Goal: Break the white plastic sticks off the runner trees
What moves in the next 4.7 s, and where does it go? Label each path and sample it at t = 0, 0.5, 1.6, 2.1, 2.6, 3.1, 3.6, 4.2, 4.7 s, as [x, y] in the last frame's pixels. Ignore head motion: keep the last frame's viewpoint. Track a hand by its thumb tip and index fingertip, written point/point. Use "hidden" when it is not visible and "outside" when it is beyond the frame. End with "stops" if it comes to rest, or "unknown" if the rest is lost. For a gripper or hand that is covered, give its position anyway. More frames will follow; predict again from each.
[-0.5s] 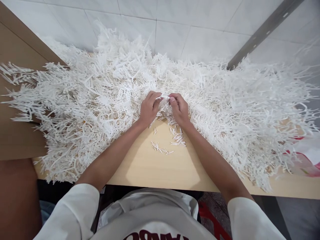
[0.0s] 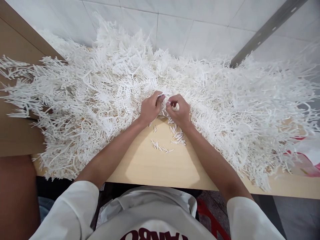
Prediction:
white plastic runner tree: [165, 99] [166, 97] [168, 103] [169, 104] [164, 100] [167, 107] [163, 102] stops
left hand: [163, 96]/[163, 97] [164, 95]/[163, 95] [170, 104]/[169, 105] [170, 106]/[163, 110] [166, 99]/[163, 101] [166, 105]/[167, 102] [164, 98]/[164, 97] [166, 96]/[164, 100] [168, 95]/[164, 103]
right hand: [169, 102]/[168, 103] [172, 98]/[170, 96] [170, 97]/[171, 99] [177, 93]/[176, 97] [168, 97]/[166, 94] [174, 95]/[172, 98] [168, 98]/[165, 95] [165, 100]/[164, 101] [168, 101]/[167, 104]

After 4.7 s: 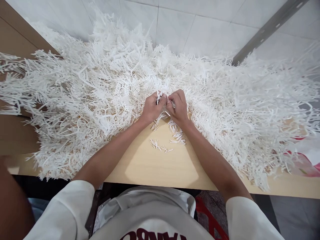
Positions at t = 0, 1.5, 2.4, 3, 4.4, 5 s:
white plastic runner tree: [161, 100] hidden [159, 98] [161, 100] [162, 93] [165, 90]
right hand: [168, 99]/[167, 102] [180, 90]/[173, 87] [185, 85]/[180, 87] [173, 93]/[168, 90] [171, 92]/[170, 94] [168, 92]/[173, 81]

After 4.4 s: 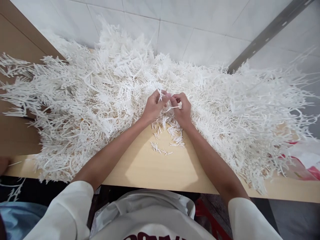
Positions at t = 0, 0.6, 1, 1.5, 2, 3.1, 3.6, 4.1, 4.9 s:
white plastic runner tree: [163, 98] [165, 95] [168, 96] [168, 92] [163, 94] [174, 101] [170, 104] [173, 107] [172, 106]
left hand: [170, 92]/[167, 97] [166, 85]/[166, 89] [168, 83]/[165, 95] [174, 93]/[173, 85] [170, 88]/[165, 92] [178, 103]/[171, 111] [171, 106]/[170, 109] [172, 110]/[170, 110] [175, 109]/[171, 114]
right hand: [172, 98]/[170, 99] [169, 97]/[173, 87] [173, 93]/[174, 89] [175, 91]/[171, 88] [171, 95]/[168, 90] [185, 83]/[184, 89] [173, 106]/[176, 106] [179, 111]/[184, 111] [179, 110]/[184, 112]

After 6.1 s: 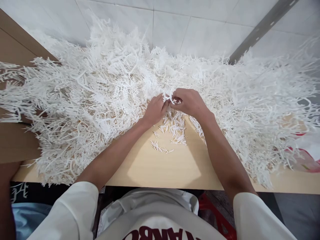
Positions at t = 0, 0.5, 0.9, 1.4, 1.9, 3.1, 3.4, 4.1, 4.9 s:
white plastic runner tree: [167, 98] [161, 90] [152, 85] [158, 89] [158, 89] [158, 90] [145, 81] [156, 91] [156, 95]
left hand: [168, 100]/[168, 104] [167, 97]/[164, 105] [163, 91]/[158, 103] [166, 92]/[164, 99] [166, 94]/[163, 105] [166, 94]/[161, 104] [156, 86]/[156, 97] [162, 91]/[159, 100] [144, 73]/[158, 69]
right hand: [174, 103]/[174, 103] [172, 101]/[179, 105] [166, 105]/[175, 111] [164, 98]/[168, 97] [168, 100]/[172, 109] [167, 100]/[171, 109] [166, 102]/[170, 110] [165, 104]/[172, 112] [161, 106]/[161, 90]

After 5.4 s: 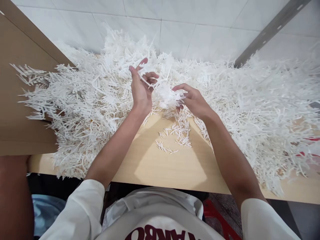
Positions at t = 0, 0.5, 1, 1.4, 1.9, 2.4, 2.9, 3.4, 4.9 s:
white plastic runner tree: [165, 93] [161, 95] [169, 96] [163, 97] [167, 97] [167, 97] [170, 100] [169, 102] [167, 101]
left hand: [133, 63]/[148, 61] [141, 64]/[157, 74] [178, 91]/[170, 91] [176, 84]/[170, 94] [180, 96]/[175, 93] [176, 95]/[173, 98] [171, 103]/[170, 105] [170, 107]/[167, 109] [170, 106]/[172, 106]
right hand: [175, 95]/[169, 88] [174, 96]/[172, 91] [182, 85]/[179, 84] [174, 95]/[173, 91] [182, 86]/[181, 88] [174, 93]/[176, 95] [178, 101]/[182, 105] [176, 108]/[182, 110] [175, 108]/[181, 109]

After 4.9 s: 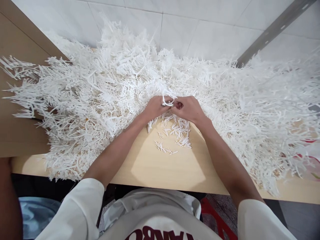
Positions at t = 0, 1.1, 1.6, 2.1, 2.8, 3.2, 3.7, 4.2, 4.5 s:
white plastic runner tree: [167, 100] [170, 105] [162, 97] [165, 101] [170, 101] [161, 96] [162, 97] [156, 91] [160, 97]
left hand: [170, 105]/[172, 106] [168, 108]/[166, 109] [170, 99]/[170, 102] [169, 106]/[167, 109] [171, 107]/[167, 109] [166, 100]/[167, 103] [168, 103]/[167, 107] [166, 96]/[165, 101] [170, 97]/[167, 103]
right hand: [175, 108]/[182, 109] [172, 109]/[178, 115] [176, 104]/[176, 102] [174, 107]/[176, 110] [176, 102]/[181, 106] [182, 102]/[181, 107] [173, 104]/[173, 106] [170, 112]/[172, 117] [175, 102]/[173, 101]

